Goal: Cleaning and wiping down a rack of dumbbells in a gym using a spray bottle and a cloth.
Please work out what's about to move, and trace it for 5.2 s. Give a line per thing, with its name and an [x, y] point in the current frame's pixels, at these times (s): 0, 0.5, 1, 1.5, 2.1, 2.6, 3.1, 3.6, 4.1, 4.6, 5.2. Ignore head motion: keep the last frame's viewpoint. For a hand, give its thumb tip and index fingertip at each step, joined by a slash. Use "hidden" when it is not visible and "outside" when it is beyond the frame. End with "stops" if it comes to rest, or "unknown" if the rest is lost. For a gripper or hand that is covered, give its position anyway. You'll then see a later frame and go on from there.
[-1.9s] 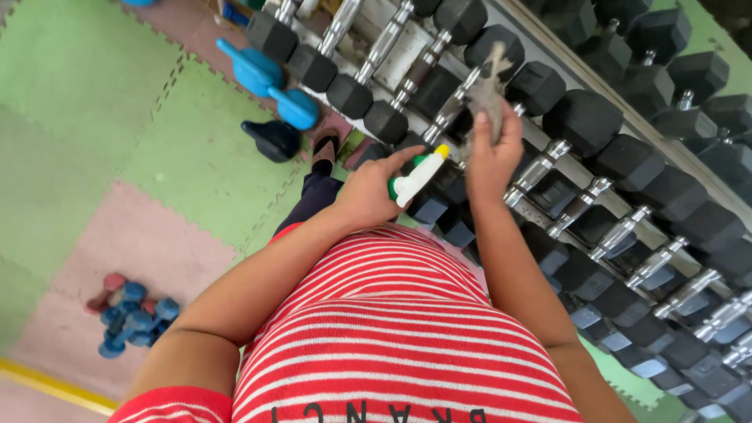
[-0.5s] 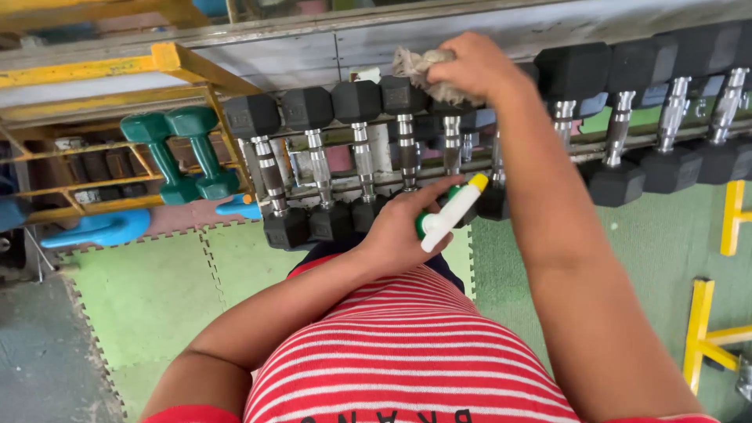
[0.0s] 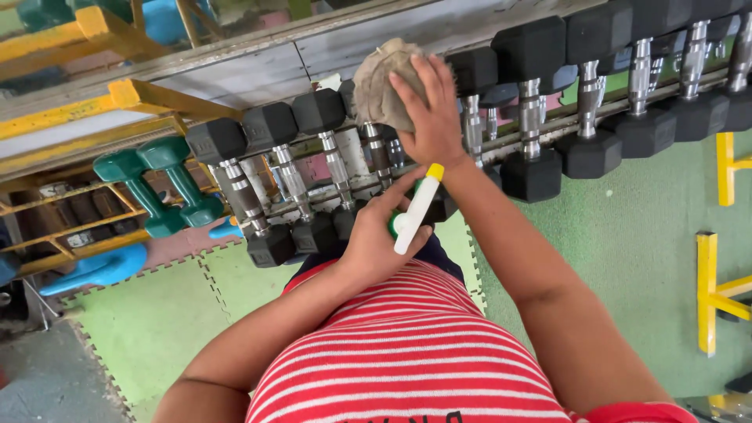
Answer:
green spray bottle with white and yellow nozzle: [411, 216] [440, 190] [456, 171] [479, 146] [481, 142] [499, 139] [474, 135] [407, 171] [420, 188] [407, 204] [395, 200]
gray-beige cleaning cloth: [385, 85] [446, 60] [447, 59] [448, 52] [505, 73] [441, 40] [448, 45] [421, 77] [393, 87] [404, 109] [330, 101]
left hand: [427, 232]/[422, 166] [458, 203]/[448, 135] [475, 171]/[448, 119] [491, 152]/[472, 99] [494, 148]/[469, 100] [503, 150]/[483, 98] [487, 146]/[456, 102] [424, 155]/[379, 120] [435, 181]/[408, 131] [423, 191]/[409, 141] [409, 189]/[396, 139]
right hand: [401, 112]/[394, 74] [463, 85]/[461, 35] [455, 76]/[440, 49] [452, 81]/[465, 36] [503, 108]/[511, 58] [454, 60]/[439, 27] [457, 65]/[458, 29] [412, 100]/[436, 35] [395, 83]/[394, 64] [414, 143]/[414, 108] [335, 124]/[352, 95]

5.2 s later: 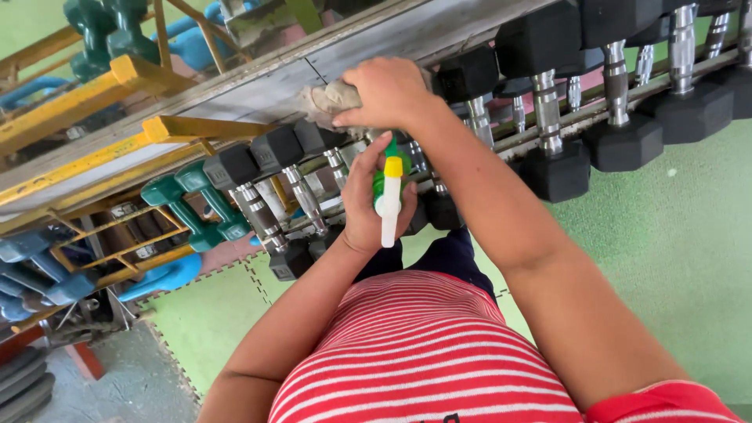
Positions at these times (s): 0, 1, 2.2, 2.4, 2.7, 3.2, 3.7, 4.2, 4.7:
green spray bottle with white and yellow nozzle: [389, 194] [416, 181] [464, 157] [463, 158] [476, 166] [463, 181] [444, 190] [445, 185] [450, 188]
gray-beige cleaning cloth: [334, 103] [387, 89] [429, 69] [438, 76] [446, 94] [452, 116] [455, 111] [469, 198] [486, 196]
left hand: [406, 182]/[383, 135] [434, 166]/[411, 115] [472, 143]/[451, 102] [473, 145]/[451, 101] [485, 153]/[469, 107] [474, 174]/[461, 125] [460, 182]/[459, 131] [457, 186]/[465, 125] [465, 186]/[473, 129]
right hand: [339, 126]/[355, 95] [410, 99]/[396, 71] [437, 100]/[441, 56] [444, 111]/[448, 69] [448, 139]/[459, 95] [446, 153]/[480, 99] [458, 139]/[476, 96] [470, 233]/[477, 190] [511, 189]/[490, 165]

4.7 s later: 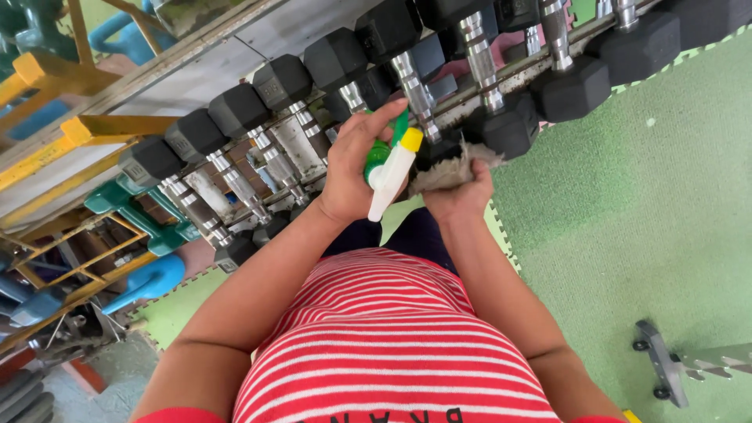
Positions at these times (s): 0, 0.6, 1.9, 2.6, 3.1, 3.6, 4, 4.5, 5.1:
green spray bottle with white and yellow nozzle: [388, 169] [381, 174] [466, 181] [515, 169] [541, 167] [558, 163] [560, 155] [521, 149] [527, 133]
gray-beige cleaning cloth: [451, 172] [442, 180] [498, 124] [523, 161] [543, 158] [552, 140] [559, 125] [538, 103] [495, 59]
left hand: [405, 166]/[398, 105] [401, 170]/[394, 110] [482, 171]/[475, 114] [530, 162]/[519, 107] [556, 157]/[539, 105] [557, 152]/[556, 103] [565, 145]/[557, 94] [537, 132]/[514, 87] [541, 119]/[511, 74]
right hand: [475, 161]/[452, 140] [468, 166]/[447, 144] [471, 159]/[499, 116] [517, 192]/[524, 162] [537, 142]/[503, 138] [533, 132]/[503, 132] [556, 120]/[530, 123] [547, 139]/[560, 85] [493, 98]/[522, 24]

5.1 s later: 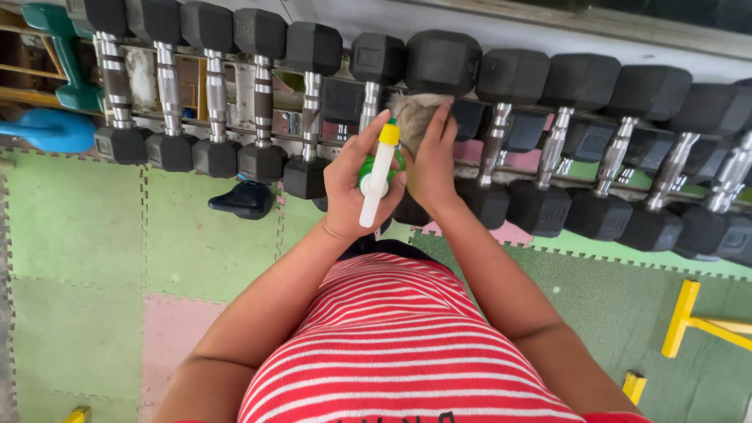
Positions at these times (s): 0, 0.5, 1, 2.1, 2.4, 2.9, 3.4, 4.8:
green spray bottle with white and yellow nozzle: [378, 175] [388, 173] [394, 183] [397, 183] [397, 190] [397, 181] [387, 181] [316, 188]
gray-beige cleaning cloth: [416, 118] [434, 124] [408, 59] [394, 61] [405, 46] [417, 36] [424, 103] [371, 210]
left hand: [399, 174]/[383, 113] [406, 177]/[396, 114] [410, 180]/[401, 122] [411, 179]/[407, 121] [410, 185]/[407, 128] [411, 179]/[406, 120] [406, 180]/[402, 118] [337, 196]/[354, 144]
right hand: [401, 150]/[447, 102] [430, 142]/[452, 108] [407, 86]/[434, 22] [411, 80]/[415, 38] [413, 54]/[422, 40] [414, 15]/[440, 14] [408, 139]/[436, 92] [350, 233]/[374, 203]

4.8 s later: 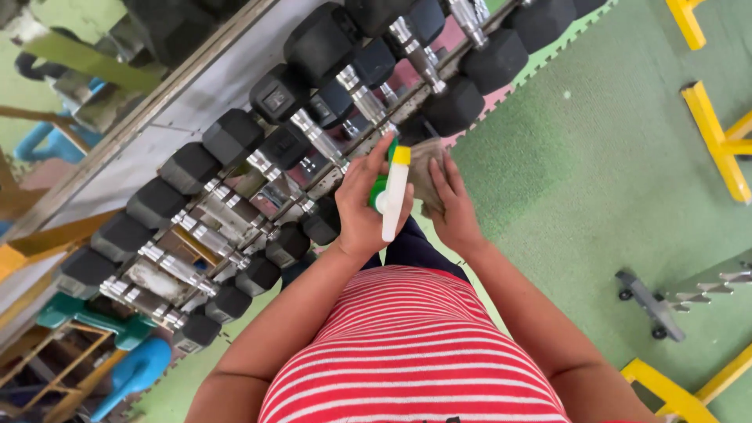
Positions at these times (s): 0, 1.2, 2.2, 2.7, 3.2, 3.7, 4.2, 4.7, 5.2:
green spray bottle with white and yellow nozzle: [389, 194] [381, 159] [457, 130] [424, 145] [453, 131] [460, 119] [477, 135] [437, 146] [412, 166]
gray-beige cleaning cloth: [425, 170] [421, 88] [425, 102] [420, 109] [447, 118] [471, 128] [475, 89] [454, 73] [388, 72]
left hand: [407, 184]/[384, 133] [410, 152]/[369, 106] [470, 107]/[430, 84] [439, 116]/[375, 100] [461, 113]/[413, 81] [476, 113]/[430, 67] [486, 133]/[459, 78] [452, 143]/[422, 85] [425, 159]/[394, 107]
right hand: [427, 203]/[424, 163] [417, 128]/[433, 72] [458, 127]/[436, 128] [444, 137]/[423, 139] [427, 149]/[400, 126] [472, 142]/[454, 115] [463, 96]/[446, 104] [432, 111]/[458, 84] [399, 81]/[390, 31]

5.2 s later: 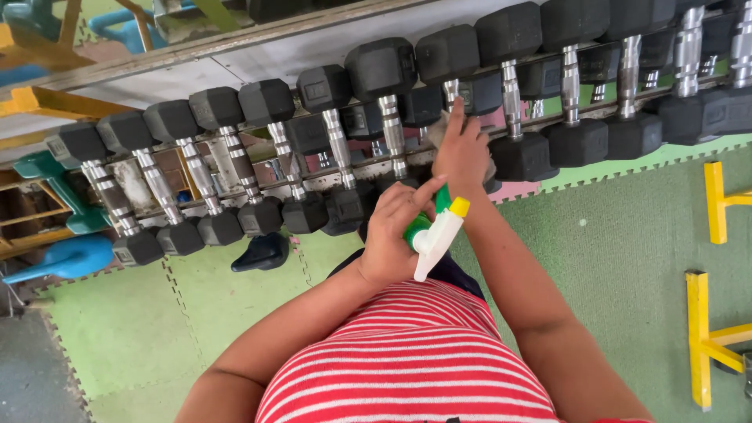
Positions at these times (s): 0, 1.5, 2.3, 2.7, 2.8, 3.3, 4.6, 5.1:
green spray bottle with white and yellow nozzle: [432, 235] [485, 189] [451, 108] [441, 105] [440, 108] [415, 142] [408, 123] [371, 128]
gray-beige cleaning cloth: [442, 132] [438, 96] [398, 25] [388, 38] [397, 29] [401, 16] [392, 20] [379, 24]
left hand: [446, 233]/[443, 177] [498, 174]/[469, 131] [470, 108]/[435, 53] [467, 96]/[422, 49] [469, 96]/[425, 52] [450, 124]/[414, 89] [440, 119]/[410, 67] [404, 124]/[376, 73]
right hand: [448, 144]/[462, 100] [432, 117]/[449, 73] [413, 44]/[410, 10] [410, 47]/[405, 28] [408, 42]/[411, 32] [403, 39]/[407, 18] [417, 47]/[402, 23] [368, 24]/[384, 24]

